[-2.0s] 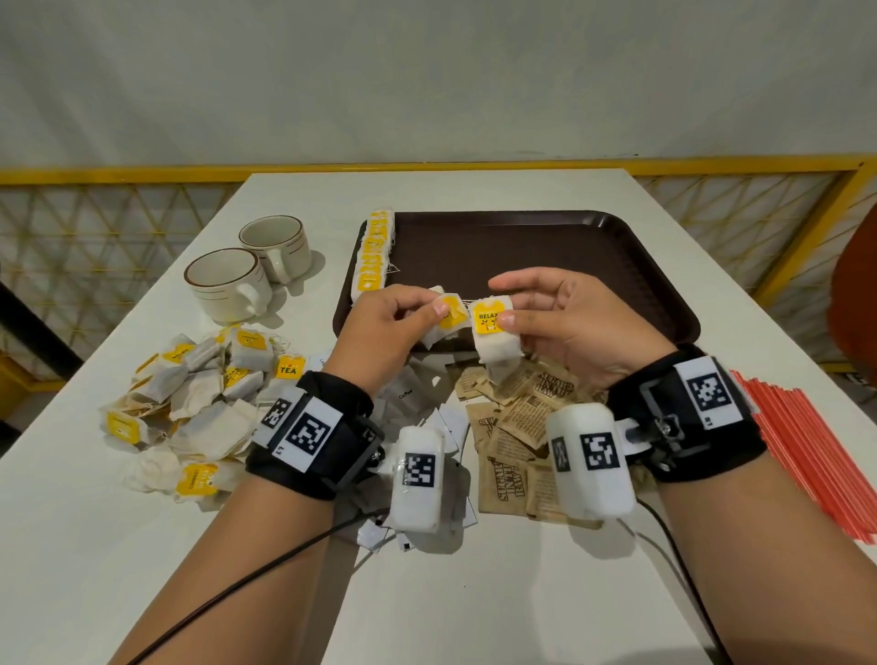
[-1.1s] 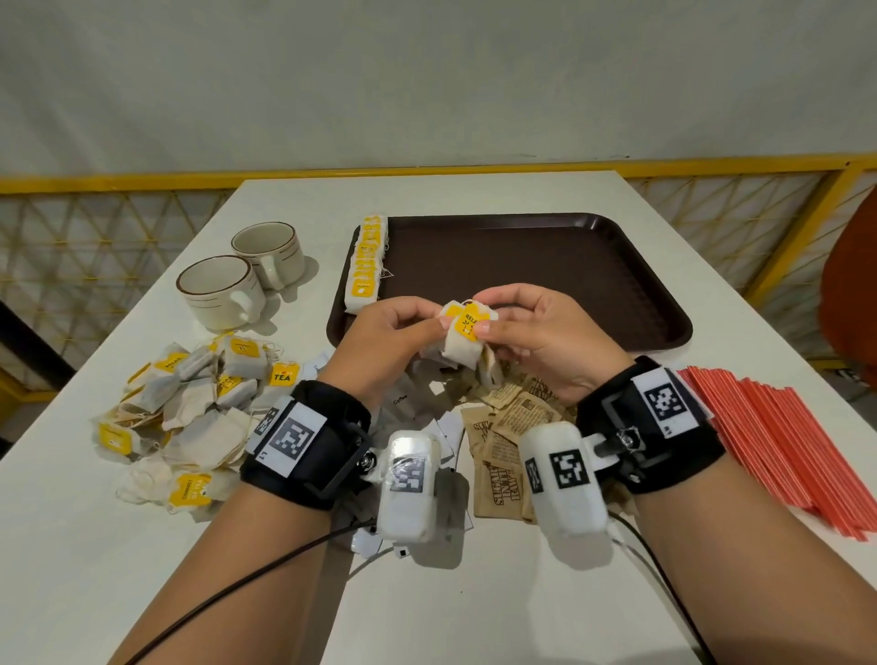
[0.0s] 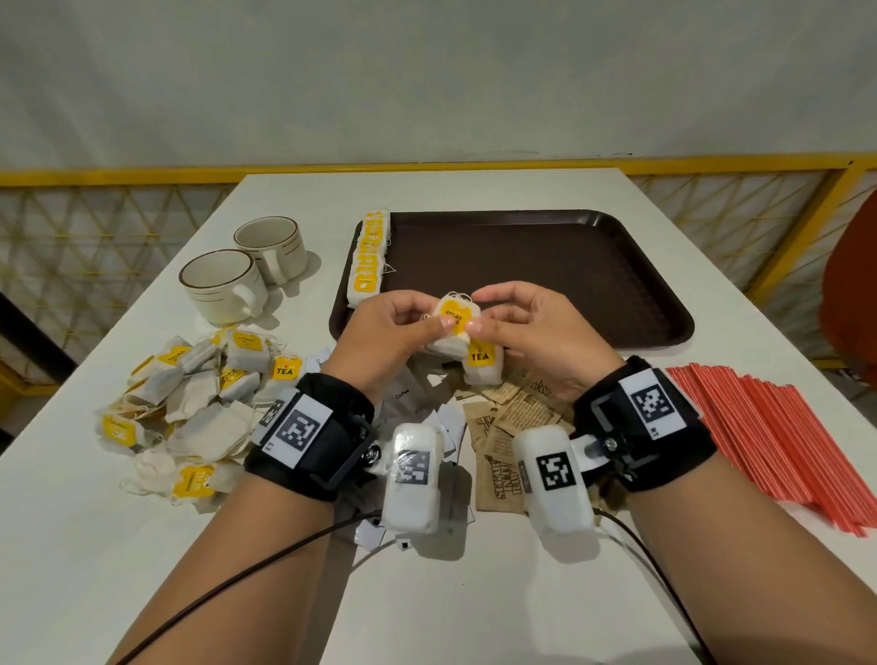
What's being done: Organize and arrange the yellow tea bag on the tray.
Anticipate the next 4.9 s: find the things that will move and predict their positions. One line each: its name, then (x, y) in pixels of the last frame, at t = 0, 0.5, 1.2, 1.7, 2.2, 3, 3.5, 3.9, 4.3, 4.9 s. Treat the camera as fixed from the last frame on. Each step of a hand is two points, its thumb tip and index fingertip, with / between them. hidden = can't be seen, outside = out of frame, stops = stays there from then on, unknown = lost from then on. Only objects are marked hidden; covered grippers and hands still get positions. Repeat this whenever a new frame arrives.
tea bag with yellow RELAX tag: (454, 324) (459, 320) (466, 315) (445, 314) (434, 310) (356, 294) (357, 301) (357, 306) (355, 304) (357, 299)
tea bag with yellow TEA tag: (481, 361) (467, 328) (463, 361) (472, 339) (483, 329) (412, 304) (366, 311) (370, 325) stops
left hand: (453, 321)/(455, 310) (455, 318)/(458, 305) (458, 318)/(458, 312) (442, 304)/(444, 298) (434, 302)/(434, 267) (361, 282)/(379, 267) (353, 282)/(368, 268) (349, 305)/(351, 299) (350, 313)/(355, 311) (353, 303)/(353, 297)
right hand: (467, 329)/(470, 300) (474, 331)/(469, 300) (468, 328)/(473, 312) (476, 340)/(479, 305) (483, 318)/(485, 308) (402, 293)/(391, 277) (360, 304)/(353, 291) (390, 316)/(393, 302) (379, 324)/(376, 311) (371, 314)/(375, 306)

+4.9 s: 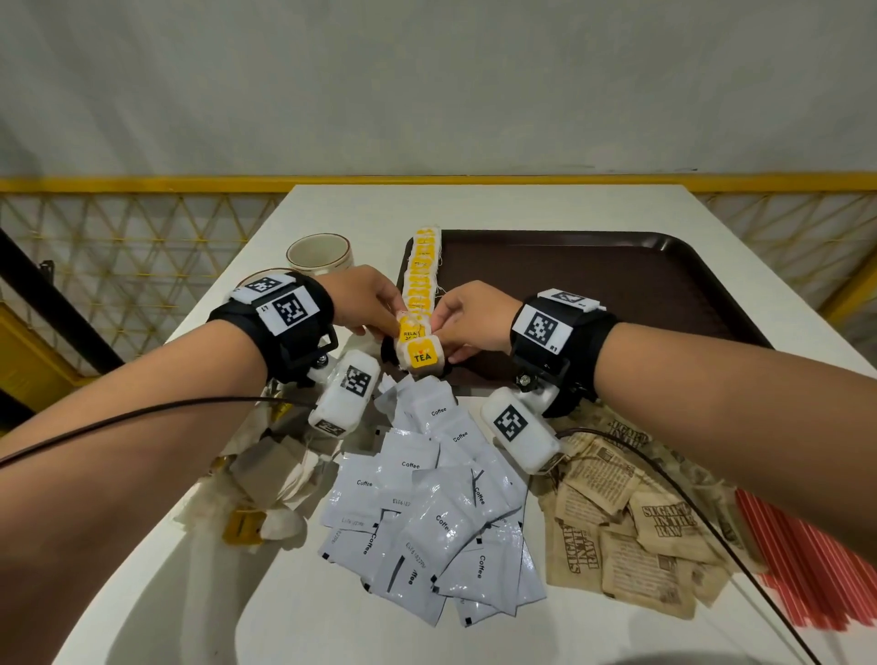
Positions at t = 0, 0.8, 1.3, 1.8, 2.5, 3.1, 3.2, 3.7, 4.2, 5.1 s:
left hand: (406, 331)/(406, 324) (414, 339)/(402, 334) (414, 336)/(397, 339) (408, 333)/(406, 333) (403, 315)/(405, 316) (399, 312)/(400, 315) (404, 308)/(404, 310) (411, 301)/(399, 298) (409, 334)/(405, 318) (395, 319)/(388, 317)
right hand: (426, 344)/(431, 337) (429, 365)/(435, 342) (426, 359)/(433, 347) (418, 374)/(432, 357) (439, 345)/(427, 340) (444, 344)/(430, 340) (443, 333)/(435, 338) (428, 346)/(432, 334) (427, 346)/(432, 341) (440, 323)/(435, 327)

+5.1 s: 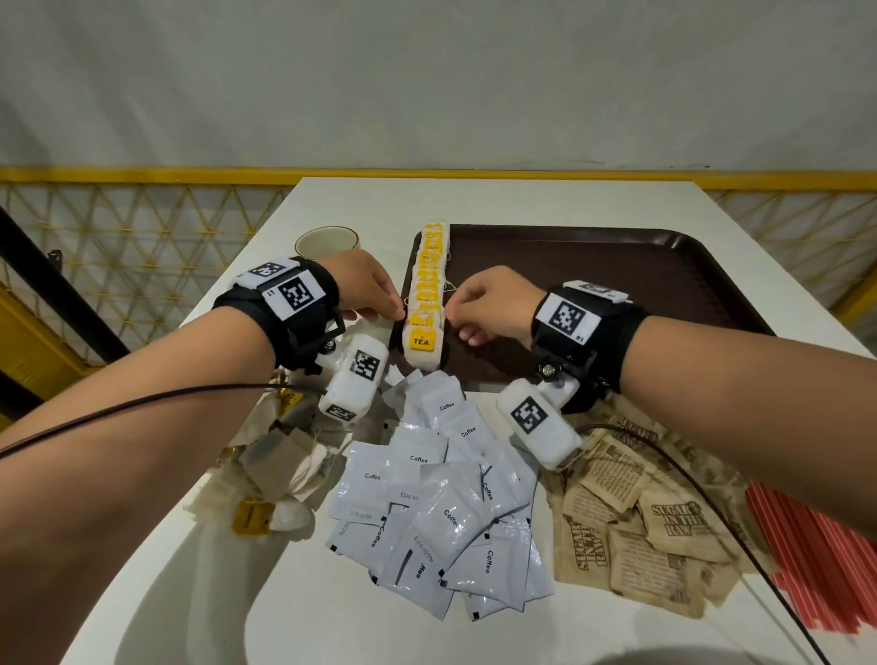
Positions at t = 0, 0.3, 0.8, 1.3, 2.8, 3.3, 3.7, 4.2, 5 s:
left hand: (403, 313)/(397, 311) (415, 315)/(405, 313) (415, 332)/(405, 323) (417, 324)/(405, 316) (408, 324)/(404, 312) (398, 300)/(406, 299) (403, 301)/(412, 295) (269, 414)/(308, 380) (261, 305)/(268, 305)
right hand: (449, 317)/(444, 322) (443, 335)/(433, 334) (434, 350)/(423, 348) (447, 323)/(439, 320) (434, 365)/(427, 362) (450, 337)/(446, 338) (439, 336)/(442, 339) (341, 414)/(312, 351) (333, 348)/(318, 327)

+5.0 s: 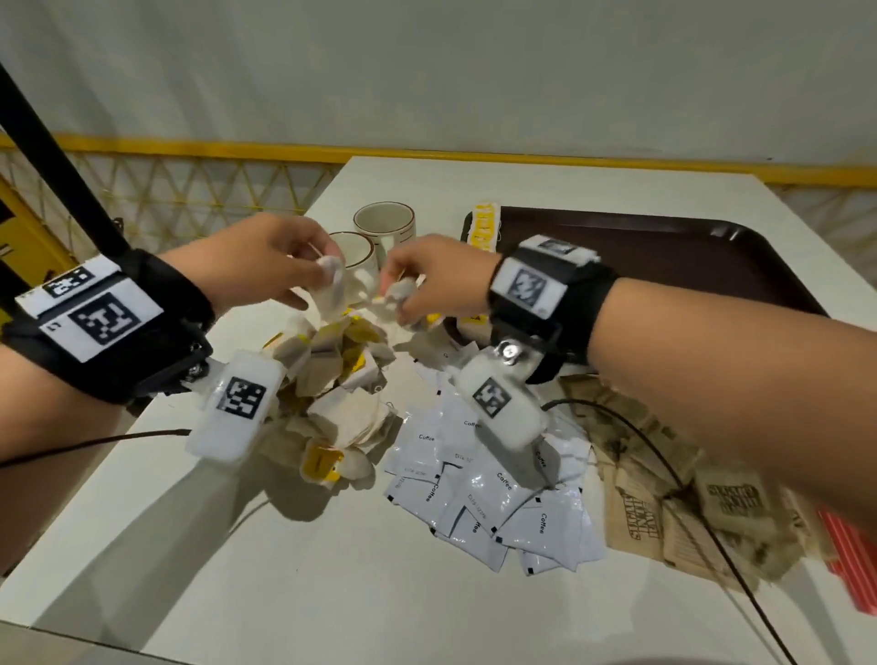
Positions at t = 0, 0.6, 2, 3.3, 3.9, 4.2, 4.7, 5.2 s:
white tea bag with yellow tag: (329, 285) (549, 302) (561, 329) (573, 325) (551, 360) (548, 354) stops
white tea bag with yellow tag: (399, 295) (611, 288) (626, 345) (589, 339) (558, 330) (559, 324) (572, 363) (544, 344)
white tea bag with yellow tag: hidden hidden hidden (613, 424) (622, 416) (620, 370) (585, 336) (555, 324)
tea bag with yellow TEA tag: hidden (638, 326) (610, 442) stops
left hand: (332, 268)/(338, 269) (535, 302)/(533, 270) (554, 315)/(547, 292) (590, 335)/(581, 312) (549, 326)/(545, 316) (553, 320)/(546, 312) (575, 325)/(567, 317) (543, 316)/(535, 301)
right hand: (396, 314)/(382, 294) (599, 278)/(600, 280) (597, 336)/(603, 326) (596, 337)/(597, 300) (604, 423)/(578, 400) (607, 353)/(603, 340) (577, 331)/(579, 326) (588, 452)/(564, 416)

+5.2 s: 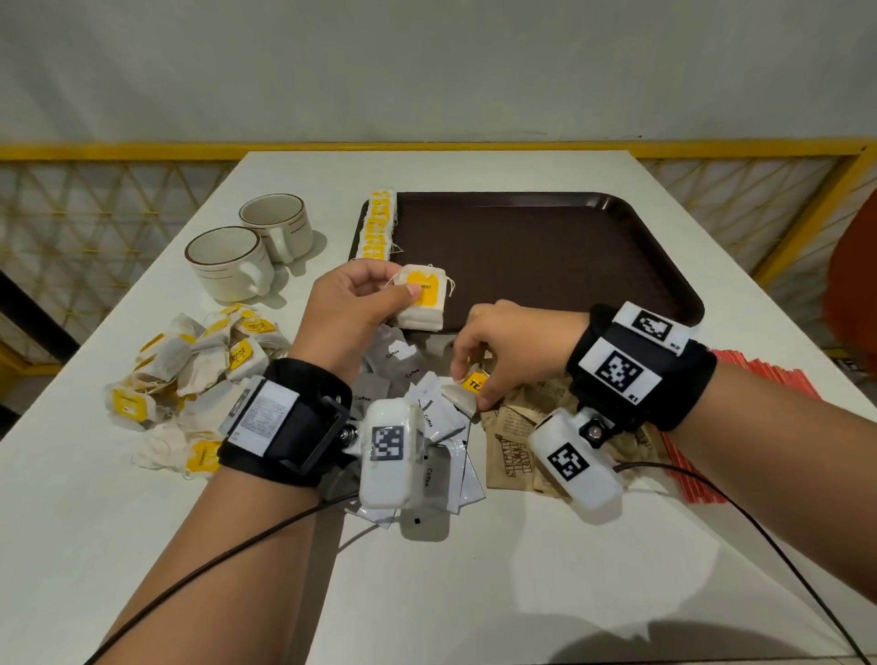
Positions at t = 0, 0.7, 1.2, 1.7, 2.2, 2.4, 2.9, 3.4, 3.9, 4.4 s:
white tea bag with yellow tag: (421, 322) (416, 279) hidden hidden hidden hidden (407, 179) (408, 184) hidden hidden
white tea bag with yellow tag: (421, 314) (417, 270) hidden hidden hidden hidden hidden hidden hidden hidden
white tea bag with yellow tag: (422, 292) (418, 248) (399, 173) (405, 181) (410, 187) (409, 188) (413, 189) (418, 199) (407, 196) (407, 200)
tea bag with yellow TEA tag: (467, 391) (474, 271) (424, 141) (408, 147) stops
left hand: (416, 288)/(407, 274) (412, 241)/(410, 233) (390, 179)/(394, 166) (399, 179)/(405, 179) (394, 184)/(398, 180) (396, 186)/(401, 184) (398, 171)/(404, 170) (404, 181)/(401, 180) (405, 175)/(396, 182) (403, 182)/(401, 187)
right hand: (471, 408)/(450, 379) (482, 276)/(474, 258) (434, 176)/(423, 159) (420, 185)/(412, 178) (423, 200)/(429, 188) (420, 203)/(419, 193) (426, 197)/(426, 187) (431, 202)/(429, 194) (421, 200)/(416, 192) (412, 203)/(418, 196)

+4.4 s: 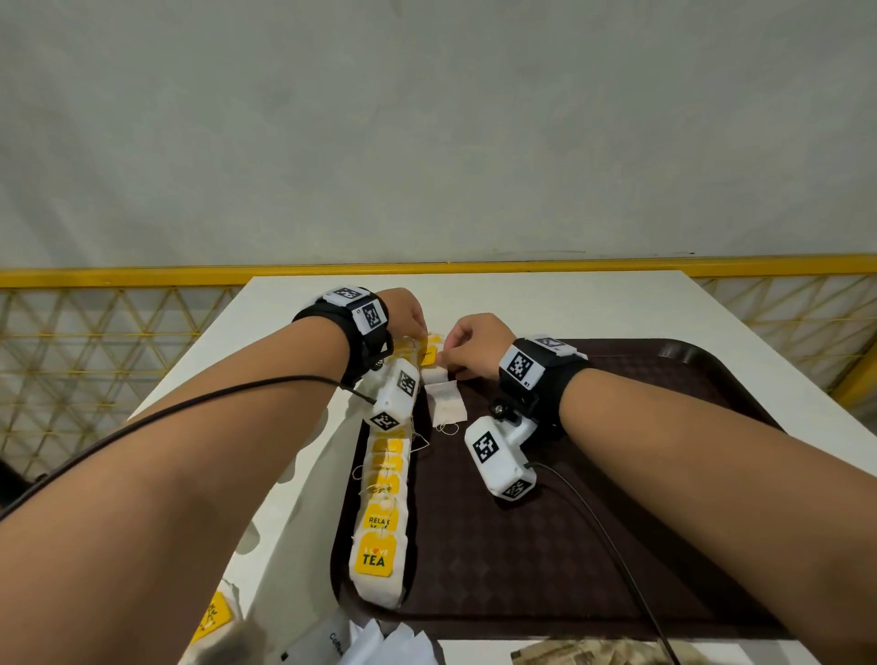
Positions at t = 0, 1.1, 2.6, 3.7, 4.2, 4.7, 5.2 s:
tea bag with yellow TEA tag: (445, 403) (439, 370) (433, 378) stops
left hand: (427, 331)/(424, 332) (424, 376)/(449, 357) (417, 333)/(425, 330) (390, 363)/(386, 342) (388, 367)/(388, 349) (378, 347)/(396, 353) outside
right hand: (439, 360)/(446, 355) (453, 352)/(456, 351) (439, 389)/(457, 368) (437, 394)/(450, 361) (432, 385)/(446, 362) (438, 356)/(456, 319) outside/(154, 633)

